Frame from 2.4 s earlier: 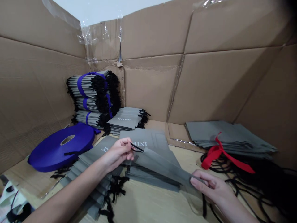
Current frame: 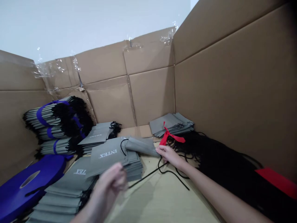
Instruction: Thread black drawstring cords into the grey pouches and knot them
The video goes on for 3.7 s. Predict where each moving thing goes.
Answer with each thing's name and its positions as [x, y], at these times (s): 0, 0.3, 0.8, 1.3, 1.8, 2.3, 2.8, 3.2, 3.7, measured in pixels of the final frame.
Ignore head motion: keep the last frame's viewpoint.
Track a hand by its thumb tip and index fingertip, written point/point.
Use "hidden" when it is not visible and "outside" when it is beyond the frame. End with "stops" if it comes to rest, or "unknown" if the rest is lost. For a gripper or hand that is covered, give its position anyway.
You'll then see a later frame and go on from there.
grey INTEX pouch: [142, 146] [142, 144] [138, 153] [134, 156] [133, 159] [135, 160] [134, 162] [134, 164] [132, 163]
black drawstring cord: [167, 170] [164, 170] [158, 169] [158, 172] [157, 173] [160, 177] [162, 179] stops
black drawstring cord: [146, 177] [124, 180] [95, 184] [90, 189] [89, 193] [88, 201] [90, 200] [91, 200] [93, 195]
long thin threading needle: hidden hidden hidden [114, 153] [112, 156] [112, 159] [110, 159] [109, 158] [109, 162]
right hand: [155, 149]/[160, 154] [154, 148]/[160, 154] [152, 154]/[153, 157] [150, 156]/[153, 162] [147, 157]/[155, 165] [146, 158]/[156, 165] unknown

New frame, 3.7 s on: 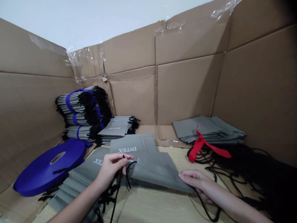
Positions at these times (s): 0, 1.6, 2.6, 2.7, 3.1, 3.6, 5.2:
grey INTEX pouch: [158, 170] [157, 170] [162, 172] [161, 171] [154, 170] [147, 168] hidden
black drawstring cord: [204, 207] [213, 207] [217, 204] [216, 203] [212, 203] [206, 201] hidden
black drawstring cord: [116, 198] [119, 212] [120, 217] [119, 221] [107, 222] [109, 219] hidden
long thin threading needle: [130, 161] hidden [206, 171] [206, 168] [219, 165] [233, 166] hidden
left hand: [128, 157]/[132, 158] [136, 171]/[127, 184] [143, 187]/[131, 194] [141, 185]/[129, 193] [137, 183]/[124, 189] [130, 176]/[117, 183] unknown

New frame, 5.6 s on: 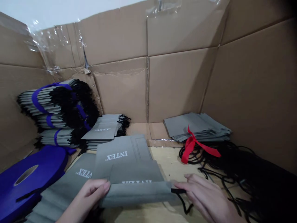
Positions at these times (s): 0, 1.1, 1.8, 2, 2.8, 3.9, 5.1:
grey INTEX pouch: [136, 185] [137, 168] [143, 168] [142, 165] [138, 163] [141, 170] [143, 171]
black drawstring cord: [185, 206] [173, 210] outside outside [177, 206] stops
black drawstring cord: [176, 191] [171, 203] [97, 181] [97, 177] [95, 180] [96, 182] [98, 178]
long thin threading needle: [200, 185] [217, 218] [214, 199] [208, 200] [214, 199] [217, 198] [225, 202]
left hand: [111, 181]/[97, 196] [108, 172]/[105, 174] [138, 199]/[152, 185] [147, 192]/[157, 187] [158, 167]/[150, 171] [158, 171]/[153, 178] [160, 173]/[154, 177]
right hand: [188, 190]/[177, 188] [192, 206]/[183, 211] [193, 210]/[183, 194] [187, 200]/[188, 204] [180, 187]/[183, 192] [183, 184]/[181, 188] [182, 185]/[183, 191]

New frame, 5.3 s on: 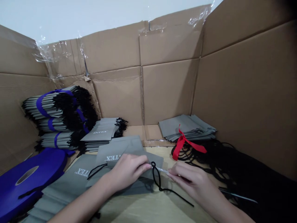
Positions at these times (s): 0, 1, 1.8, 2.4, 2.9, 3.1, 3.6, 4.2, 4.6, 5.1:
grey INTEX pouch: [135, 164] [132, 163] [129, 164] [133, 159] [136, 160] [140, 157] [135, 158] [140, 165] [142, 166] [144, 167]
black drawstring cord: [163, 190] [163, 195] [162, 197] [163, 190] [164, 191] [165, 190] [160, 189] [159, 192] [159, 196] [160, 199]
black drawstring cord: [96, 170] [93, 174] [91, 175] [93, 175] [97, 172] [100, 170] [99, 157] [102, 160] [104, 160] [106, 161]
long thin threading needle: [203, 185] [204, 196] [208, 195] [200, 188] [203, 192] [202, 193] [206, 193] [198, 194] stops
left hand: [150, 165]/[145, 169] [151, 170]/[144, 173] [152, 175]/[144, 178] [146, 163]/[142, 165] [149, 167]/[146, 169] [150, 168]/[148, 167] [141, 162]/[144, 169] [142, 160]/[143, 169] [144, 161]/[143, 170] [145, 162]/[144, 172]
right hand: [169, 173]/[172, 182] [164, 178]/[169, 187] [166, 180]/[169, 189] [166, 173]/[170, 182] [168, 174]/[168, 181] [167, 174]/[168, 181] [169, 178]/[168, 182] [165, 179]/[166, 186] [164, 179]/[166, 187] [164, 180]/[166, 188]

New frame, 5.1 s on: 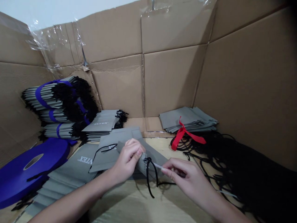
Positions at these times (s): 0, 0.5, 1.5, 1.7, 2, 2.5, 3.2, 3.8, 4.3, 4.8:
grey INTEX pouch: [142, 155] [143, 155] [142, 151] [143, 152] [143, 150] [145, 149] [148, 153] [138, 157] [124, 155] [126, 160]
black drawstring cord: [158, 183] [158, 185] [158, 186] [155, 184] [154, 181] [156, 177] [161, 183] [160, 187] [152, 172] [155, 178]
black drawstring cord: [105, 149] [101, 150] [97, 153] [96, 154] [99, 149] [97, 149] [100, 150] [98, 154] [91, 154] [93, 158]
long thin threading needle: [194, 181] [195, 183] [200, 185] [201, 187] [182, 185] [179, 174] [176, 181] [187, 175] [175, 159] [173, 170]
left hand: [144, 150]/[142, 159] [143, 149]/[142, 159] [146, 157]/[147, 161] [147, 160]/[147, 162] [149, 165]/[147, 163] [148, 157]/[146, 160] [155, 171]/[153, 169] [152, 169]/[150, 168] [143, 155]/[138, 158] [148, 162]/[142, 165]
right hand: [162, 167]/[163, 174] [162, 167]/[164, 175] [164, 165]/[166, 174] [165, 168]/[170, 180] [157, 172]/[166, 182] [159, 165]/[165, 175] [157, 172]/[161, 183] [172, 171]/[167, 178] [183, 161]/[174, 167] [169, 167]/[161, 163]

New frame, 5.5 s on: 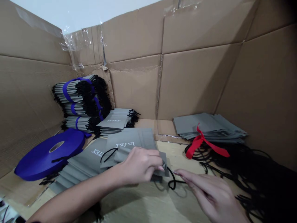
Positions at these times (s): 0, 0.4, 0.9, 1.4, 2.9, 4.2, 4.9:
grey INTEX pouch: [140, 159] [138, 157] [138, 159] [136, 157] [149, 151] [148, 160] [153, 156]
black drawstring cord: [172, 184] [171, 184] [174, 190] [170, 185] [186, 174] [188, 184] [184, 184]
black drawstring cord: [108, 154] [107, 152] [106, 157] [105, 153] [117, 147] [114, 150] [124, 153]
long thin threading needle: [188, 178] [186, 176] [183, 177] [178, 169] [189, 160] [183, 167] [185, 164]
left hand: [158, 163]/[156, 173] [160, 167]/[152, 169] [159, 166]/[154, 173] [159, 163]/[152, 167] [135, 135]/[132, 138] [135, 140]/[133, 142] [142, 141]/[141, 141]
right hand: [191, 179]/[176, 174] [191, 177]/[177, 170] [199, 183]/[180, 175] [202, 174]/[180, 170] [198, 166]/[186, 157] [203, 170]/[183, 165] [187, 166]/[179, 166]

